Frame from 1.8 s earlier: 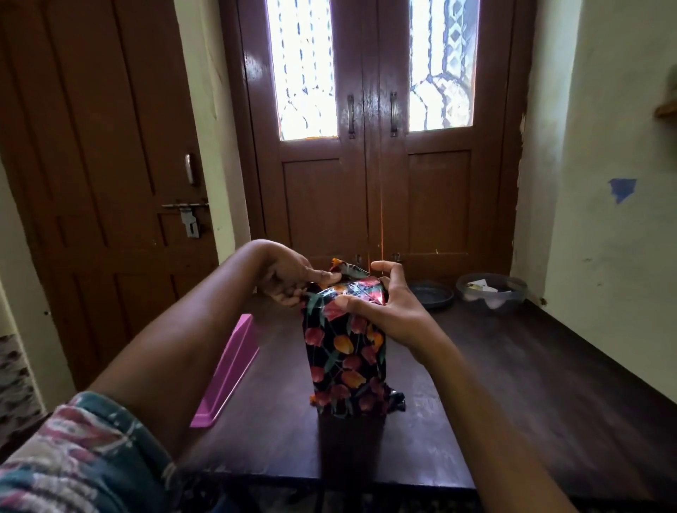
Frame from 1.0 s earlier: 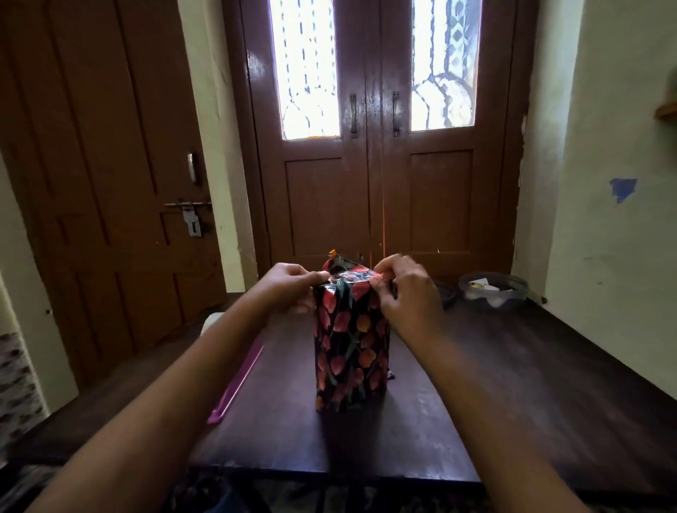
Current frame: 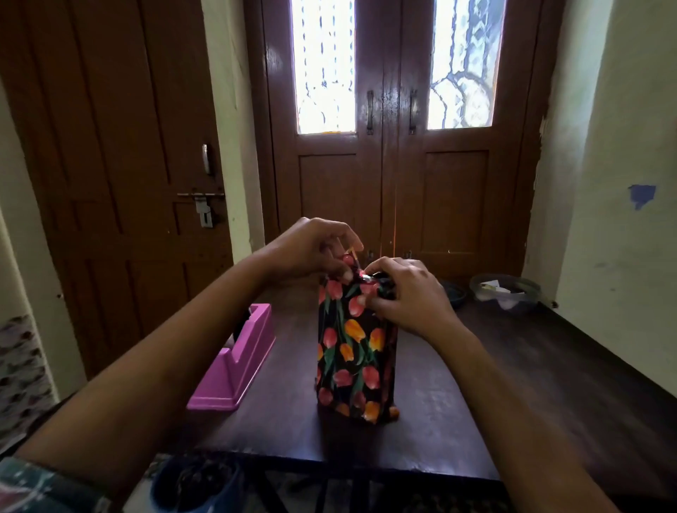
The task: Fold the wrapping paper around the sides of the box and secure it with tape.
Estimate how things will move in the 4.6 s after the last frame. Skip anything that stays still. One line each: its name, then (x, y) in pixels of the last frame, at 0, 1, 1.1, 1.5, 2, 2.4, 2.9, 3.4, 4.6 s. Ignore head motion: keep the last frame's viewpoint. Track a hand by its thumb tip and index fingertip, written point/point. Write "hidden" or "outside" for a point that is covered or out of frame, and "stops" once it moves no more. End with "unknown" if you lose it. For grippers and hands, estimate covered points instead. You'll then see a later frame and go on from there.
left hand: (348, 270)/(360, 248) (359, 246)/(361, 242) (355, 242)/(359, 233) (335, 273)/(349, 271) (339, 287)/(345, 271) (336, 292)/(343, 280) (339, 277)/(342, 266) (357, 248)/(356, 251) (363, 259)/(357, 267)
right hand: (360, 295)/(363, 267) (370, 298)/(365, 270) (367, 293)/(365, 270) (361, 253)/(364, 255) (354, 247)/(357, 256) (351, 236)/(350, 256) (351, 266)/(353, 253) (349, 271)/(372, 242) (353, 304)/(363, 262)

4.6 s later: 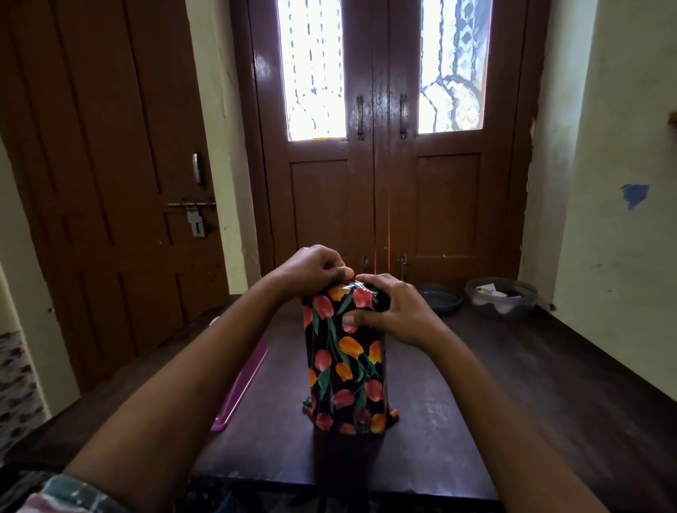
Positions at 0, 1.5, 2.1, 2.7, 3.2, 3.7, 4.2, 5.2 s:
piece of clear tape: hidden hidden hidden hidden hidden hidden (172, 395) (357, 285)
left hand: (352, 268)/(346, 277) (321, 312)/(335, 285) (214, 339)/(199, 346) (208, 348)/(205, 368) (193, 359)/(191, 369) (190, 387)/(188, 398) (175, 395)/(169, 412) (353, 279)/(336, 288)
right hand: (341, 317)/(353, 271) (346, 307)/(341, 280) (329, 325)/(342, 281) (330, 325)/(344, 282) (330, 325)/(345, 280) (331, 322)/(347, 279) (333, 309)/(345, 279) (340, 306)/(365, 257)

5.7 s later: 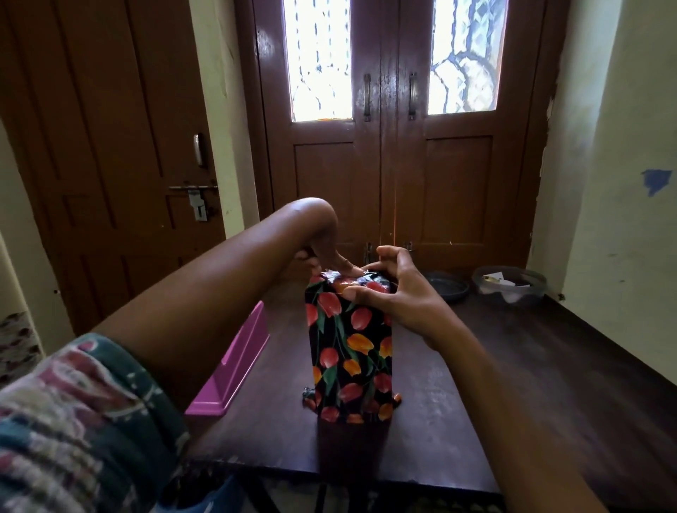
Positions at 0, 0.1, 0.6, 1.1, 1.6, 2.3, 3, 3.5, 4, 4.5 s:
box wrapped in black tulip-print paper: (352, 347) (350, 348) (350, 348) (350, 348) (352, 349) (355, 301) (355, 362) (370, 328) (367, 340) (372, 331)
left hand: (349, 267)/(314, 271) (318, 266)/(299, 272) (338, 267)/(318, 285) (332, 266)/(345, 269) (333, 271)/(327, 265) (331, 305)/(333, 278) (350, 332)/(340, 340) (358, 320)/(343, 306) (350, 338)/(348, 290) (353, 342)/(355, 293)
right hand: (343, 289)/(374, 244) (343, 289)/(373, 244) (342, 284)/(366, 249) (342, 283)/(346, 259) (347, 289)/(375, 256) (374, 312)/(379, 275) (363, 337)/(365, 339) (380, 313)/(406, 288) (385, 281)/(381, 264) (372, 237)/(377, 240)

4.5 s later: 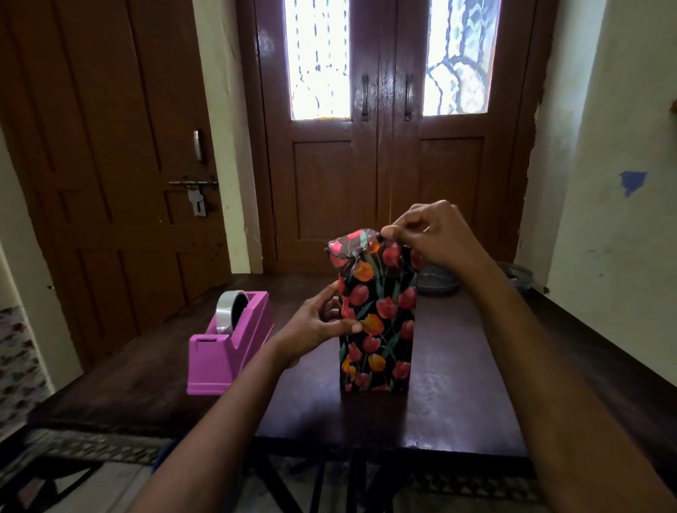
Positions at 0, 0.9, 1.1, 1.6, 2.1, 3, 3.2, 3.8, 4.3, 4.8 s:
right hand: (378, 229)/(381, 232) (348, 215)/(359, 229) (346, 222)/(378, 246) (355, 205)/(376, 238) (392, 181)/(394, 204) (408, 212)/(414, 220) (404, 191)/(411, 204) (371, 164)/(389, 179) (321, 213)/(336, 213) (325, 200)/(340, 216)

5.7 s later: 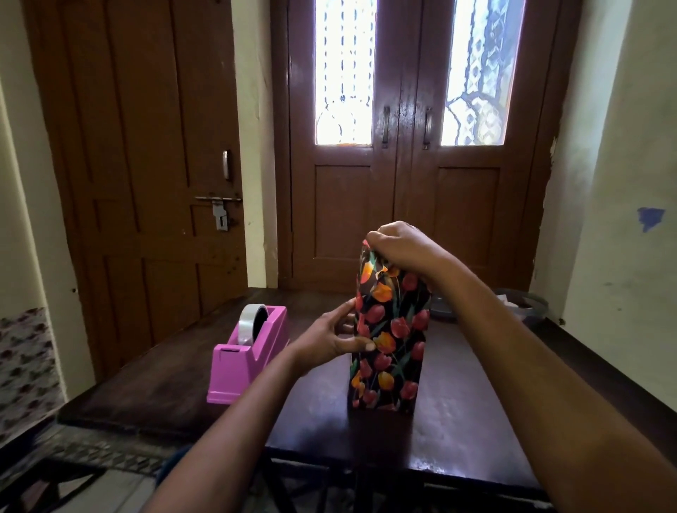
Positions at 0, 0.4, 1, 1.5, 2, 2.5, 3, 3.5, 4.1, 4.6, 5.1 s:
box wrapped in black tulip-print paper: (389, 330) (386, 334) (383, 328) (383, 331) (385, 331) (394, 330) (398, 335) (392, 339) (388, 343) stops
left hand: (376, 343)/(371, 297) (372, 343)/(367, 297) (368, 342)/(353, 280) (363, 326)/(355, 277) (373, 330)/(343, 270) (388, 314)/(371, 255) (377, 255)/(393, 275) (381, 288)/(392, 280) (379, 293)/(390, 282) (375, 296)/(386, 284) (378, 294)/(385, 280)
right hand: (367, 236)/(376, 257) (341, 246)/(358, 248) (379, 263)/(388, 252) (368, 252)/(370, 257) (376, 262)/(381, 242) (395, 277)/(401, 267) (412, 280)/(417, 275) (401, 297)/(405, 287) (391, 289)/(380, 266) (390, 293)/(385, 275) (387, 298)/(382, 273)

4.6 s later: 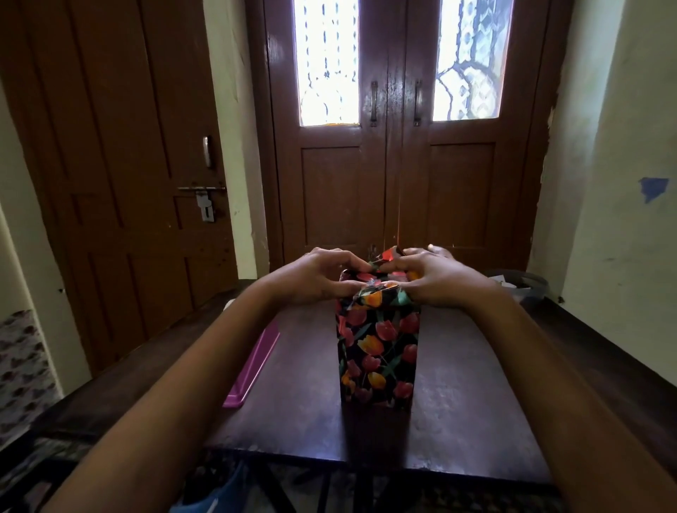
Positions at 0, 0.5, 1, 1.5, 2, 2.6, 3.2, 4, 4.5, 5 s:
piece of clear tape: hidden hidden hidden hidden hidden hidden hidden (211, 350) (320, 270) (396, 256)
left hand: (362, 286)/(375, 272) (366, 284)/(373, 268) (246, 300)/(249, 302) (223, 329)/(219, 350) (200, 319)/(222, 345) (204, 325)/(200, 335) (212, 358)/(207, 376) (204, 355)/(190, 348) (310, 267)/(312, 283) (386, 258)/(376, 272)

